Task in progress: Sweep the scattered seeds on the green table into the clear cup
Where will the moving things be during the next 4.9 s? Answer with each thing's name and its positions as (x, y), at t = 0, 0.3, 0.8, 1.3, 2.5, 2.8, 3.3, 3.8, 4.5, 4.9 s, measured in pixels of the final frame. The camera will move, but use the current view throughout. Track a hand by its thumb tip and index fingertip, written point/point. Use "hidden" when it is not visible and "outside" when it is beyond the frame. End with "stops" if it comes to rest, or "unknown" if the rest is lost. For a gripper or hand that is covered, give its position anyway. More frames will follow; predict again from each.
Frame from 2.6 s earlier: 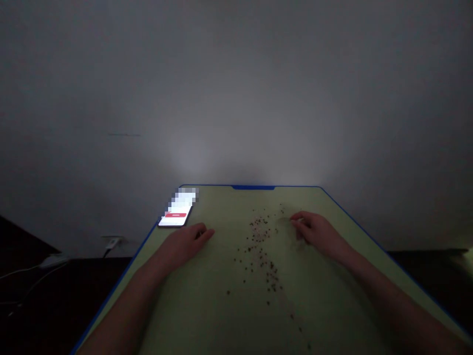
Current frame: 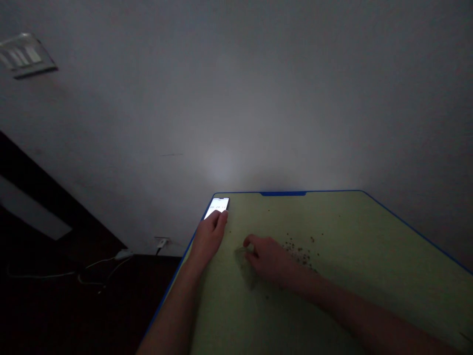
clear plastic scraper: (248, 266) (254, 239) (252, 231) (270, 202) (275, 221) (253, 234) (251, 244) (260, 260) (278, 262) (297, 272)
small dark seeds: (299, 258) (286, 265) (284, 261) (291, 262) (291, 262) (291, 262) (291, 262) (290, 272) (281, 273) (289, 263)
right hand: (250, 255)/(245, 249) (254, 235)/(250, 227) (250, 224)/(250, 222) (269, 205)/(270, 200) (279, 218)/(273, 218) (256, 229)/(249, 229) (257, 239)/(247, 241) (268, 251)/(258, 250) (285, 259)/(276, 258) (302, 274)/(292, 271)

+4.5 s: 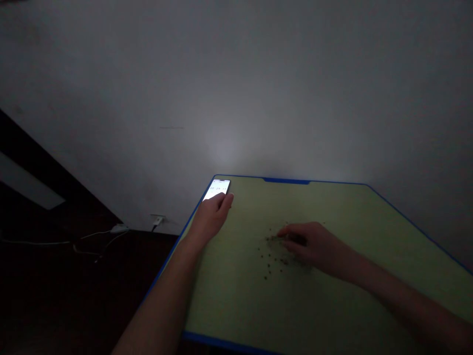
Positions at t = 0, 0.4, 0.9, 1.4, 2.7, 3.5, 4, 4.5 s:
clear plastic scraper: (278, 245) (295, 255) (276, 254) (268, 259) (246, 324) (287, 306) hidden hidden
small dark seeds: (280, 254) (288, 246) (283, 245) (284, 246) (294, 244) stops
left hand: (233, 195)/(228, 211) (233, 196)/(229, 210) (233, 196)/(230, 210) (234, 196)/(229, 210) (234, 197)/(229, 211) (238, 201)/(233, 214) (240, 205)/(235, 217) (242, 204)/(236, 215)
right hand: (286, 242)/(276, 240) (301, 257)/(290, 254) (286, 251)/(275, 248) (276, 254)/(267, 254) (251, 313)/(245, 322) (298, 305)/(290, 305) unknown

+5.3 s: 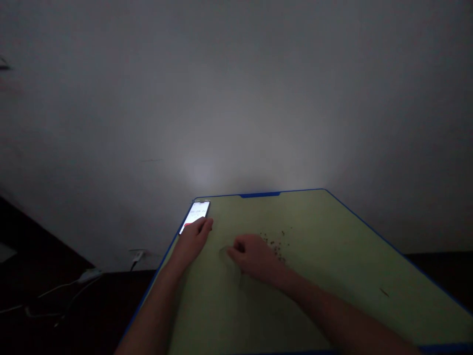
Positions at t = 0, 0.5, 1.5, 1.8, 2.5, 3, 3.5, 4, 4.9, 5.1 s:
clear plastic scraper: (231, 259) (258, 246) (280, 256) (307, 249) (284, 223) (275, 209) (295, 225) (303, 237) (317, 234) (327, 233)
small dark seeds: (273, 250) (270, 257) (288, 250) (300, 243) (301, 245) (301, 245) (304, 247) (304, 246) (304, 249) (307, 249)
right hand: (231, 249)/(237, 259) (256, 233)/(261, 239) (280, 245)/(288, 256) (304, 236)/(315, 248) (281, 215)/(290, 225) (274, 204)/(275, 202) (292, 216)/(305, 227) (304, 228)/(318, 240) (314, 224)/(328, 237) (323, 223)/(338, 236)

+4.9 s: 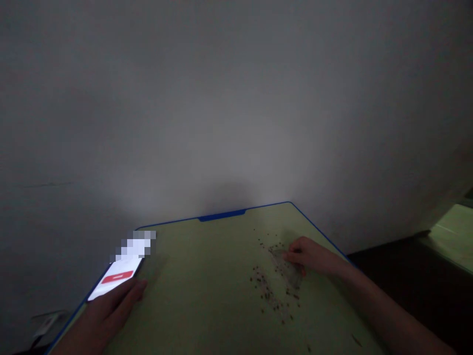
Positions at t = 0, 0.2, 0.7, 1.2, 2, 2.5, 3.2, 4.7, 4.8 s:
clear plastic scraper: (286, 267) (296, 264) (289, 267) (294, 263) (286, 268) (252, 256) (225, 260) (220, 270) (226, 267)
small dark seeds: (275, 285) (278, 284) (277, 285) (280, 281) (277, 288) (267, 297) (246, 297) (245, 292) (246, 292)
left hand: (143, 283)/(148, 285) (144, 287)/(148, 287) (148, 287)/(151, 289) (148, 288)/(152, 293) (153, 290)/(149, 310) (153, 290)/(144, 315) stops
right hand: (282, 255)/(298, 268) (291, 251)/(308, 265) (288, 254)/(304, 268) (286, 255)/(304, 269) (281, 254)/(299, 273) (249, 246)/(262, 256) (224, 250)/(236, 256) (222, 256)/(223, 262) (227, 254)/(228, 259)

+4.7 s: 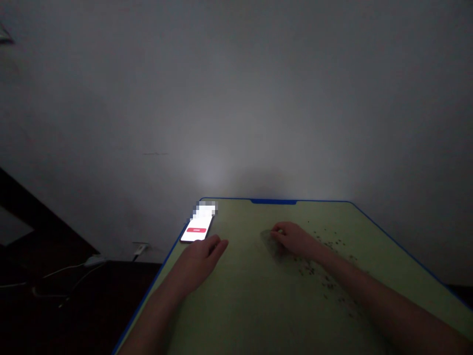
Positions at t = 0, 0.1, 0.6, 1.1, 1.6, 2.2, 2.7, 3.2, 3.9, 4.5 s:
clear plastic scraper: (272, 244) (278, 243) (264, 221) (248, 241) (274, 278) (275, 253) (298, 261) (302, 264) (274, 245) (266, 292)
small dark seeds: (322, 264) (321, 266) (344, 280) stops
right hand: (274, 232)/(274, 238) (279, 232)/(279, 237) (266, 216)/(267, 220) (257, 240)/(249, 241) (287, 284)/(272, 283) (284, 254)/(276, 253) (304, 261)/(289, 249) (307, 260)/(296, 253) (281, 247)/(277, 246) (278, 294)/(267, 294)

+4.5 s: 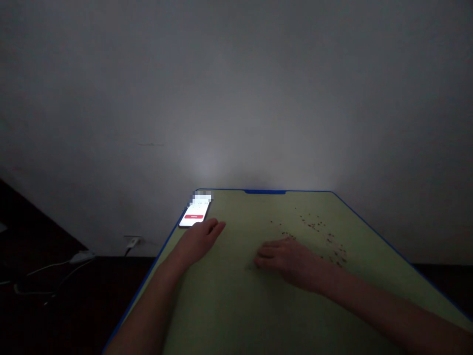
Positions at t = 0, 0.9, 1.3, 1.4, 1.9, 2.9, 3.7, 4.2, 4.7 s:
clear plastic scraper: (257, 264) (271, 250) (273, 279) (276, 284) (302, 313) (314, 280) (330, 346) outside (344, 310)
right hand: (267, 264)/(258, 266) (278, 251)/(269, 252) (289, 284)/(271, 282) (294, 290)/(275, 289) (321, 318)/(298, 315) (334, 283)/(313, 274) outside outside (369, 317)/(347, 313)

